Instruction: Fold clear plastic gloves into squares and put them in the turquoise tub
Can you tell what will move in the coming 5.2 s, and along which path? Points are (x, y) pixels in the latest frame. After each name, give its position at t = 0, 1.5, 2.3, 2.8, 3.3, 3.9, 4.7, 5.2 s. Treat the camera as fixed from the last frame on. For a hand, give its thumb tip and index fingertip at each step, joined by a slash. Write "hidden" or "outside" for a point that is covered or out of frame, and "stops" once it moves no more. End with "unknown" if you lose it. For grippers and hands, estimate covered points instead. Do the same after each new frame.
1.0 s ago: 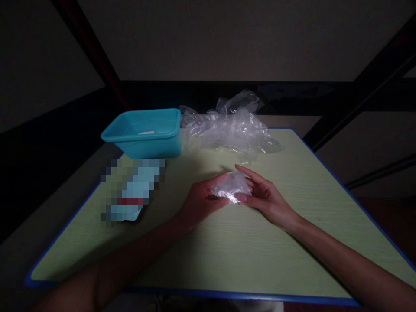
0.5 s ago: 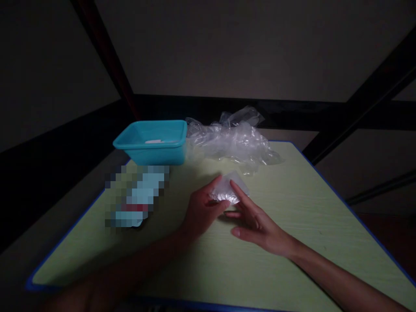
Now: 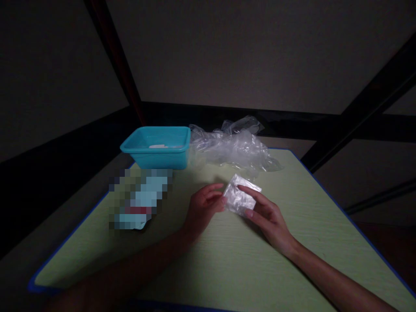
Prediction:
folded clear plastic glove: (241, 195) (238, 210) (235, 213) (235, 214) (236, 216) (237, 214) (234, 219) (234, 217)
left hand: (230, 199)/(224, 187) (229, 197)/(228, 195) (227, 198)/(227, 200) (221, 192)/(223, 197) (219, 199)/(219, 206) (212, 191)/(212, 195) (222, 202)/(220, 209) (200, 171)/(199, 176)
right hand: (244, 210)/(238, 188) (241, 215)/(230, 198) (240, 216)/(230, 197) (240, 216)/(229, 196) (240, 218)/(228, 200) (241, 215)/(230, 196) (238, 220)/(224, 200) (238, 217)/(227, 199)

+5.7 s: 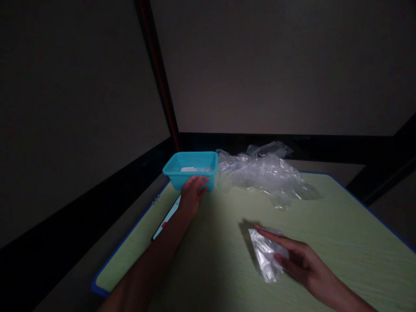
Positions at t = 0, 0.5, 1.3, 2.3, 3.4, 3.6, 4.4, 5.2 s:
folded clear plastic glove: (268, 253) (268, 253) (270, 251) (317, 209) (320, 201) (318, 199) (348, 190) (302, 202)
turquoise plastic tub: (191, 170) (191, 170) (211, 173) (256, 207) (270, 235) (273, 241) stops
left hand: (203, 175)/(200, 179) (208, 178)/(202, 179) (220, 184)/(217, 190) (263, 230)/(259, 239) unknown
right hand: (271, 252)/(256, 230) (270, 253)/(256, 231) (273, 251)/(258, 228) (313, 213)/(308, 191) (317, 209)/(313, 189) (321, 205)/(318, 188) (346, 189)/(361, 177) (298, 198)/(298, 189)

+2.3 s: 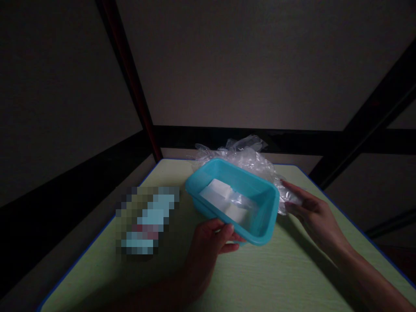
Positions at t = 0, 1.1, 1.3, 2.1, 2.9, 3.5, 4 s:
folded clear plastic glove: (286, 197) (288, 190) (287, 188) (311, 178) (272, 193) (254, 190) hidden
turquoise plastic tub: (232, 201) (244, 227) (247, 232) stops
right hand: (283, 201)/(279, 181) (286, 197)/(283, 179) (289, 193)/(287, 178) (308, 177)/(320, 166) (268, 189)/(268, 181) (280, 203)/(271, 179) (295, 215)/(284, 185)

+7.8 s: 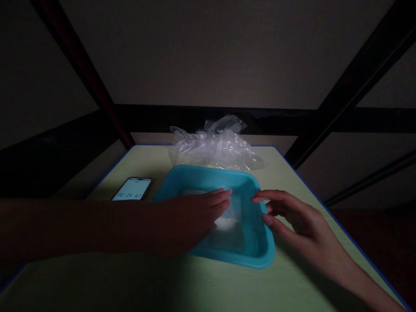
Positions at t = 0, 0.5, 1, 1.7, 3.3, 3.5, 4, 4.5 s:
folded clear plastic glove: (230, 208) (229, 210) (230, 211) (149, 151) stops
turquoise plastic tub: (211, 216) (211, 216) (211, 216) (210, 216) (135, 148) (136, 152) stops
left hand: (211, 225)/(231, 205) (213, 237)/(246, 225) (222, 240)/(243, 225) (221, 239)/(243, 216) (99, 137)/(99, 140) (102, 145)/(102, 146) (104, 142)/(106, 146) (105, 146)/(104, 148)
right hand: (261, 215)/(253, 202) (263, 215)/(253, 200) (262, 214)/(252, 200) (264, 215)/(252, 198) (148, 156)/(161, 132) (148, 157)/(160, 135) (154, 154)/(162, 138) (150, 154)/(160, 140)

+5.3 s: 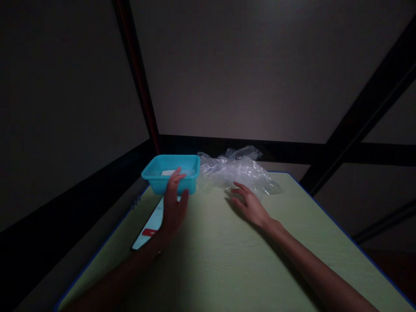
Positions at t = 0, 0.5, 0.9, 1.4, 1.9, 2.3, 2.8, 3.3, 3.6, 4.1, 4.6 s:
clear plastic glove: hidden (268, 187) (259, 189) (237, 236) (236, 230) (238, 255) (238, 258) (236, 261) (238, 255) (240, 256) (250, 255)
left hand: (188, 189)/(186, 178) (225, 221)/(226, 214) (227, 217)/(226, 211) (225, 212)/(221, 201) (212, 216)/(212, 201) (206, 212)/(211, 200) (235, 250)/(239, 228) (238, 263)/(237, 227) (241, 262)/(239, 227) (264, 311)/(273, 285) (251, 289)/(255, 256)
right hand: (232, 199)/(228, 194) (263, 195)/(259, 186) (252, 199)/(247, 184) (243, 256)/(231, 253) (239, 265)/(224, 238) (235, 262)/(226, 246) (236, 248)/(231, 219) unknown

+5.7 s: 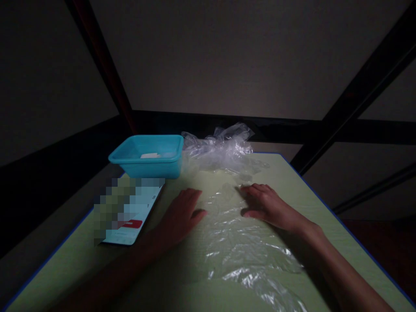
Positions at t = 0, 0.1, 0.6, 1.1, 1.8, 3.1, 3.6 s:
clear plastic glove: (243, 243) (243, 243) (243, 236) (236, 184) (229, 178) (229, 236) (228, 234)
left hand: (202, 211)/(203, 196) (197, 209)/(197, 197) (195, 200)/(195, 203) (186, 186)/(191, 187) (194, 181)/(193, 182) (219, 224)/(220, 199) (205, 216)/(210, 196)
right hand: (243, 213)/(239, 192) (244, 216)/(242, 199) (251, 205)/(251, 202) (289, 184)/(285, 192) (268, 177)/(266, 179) (221, 219)/(224, 192) (227, 225)/(223, 205)

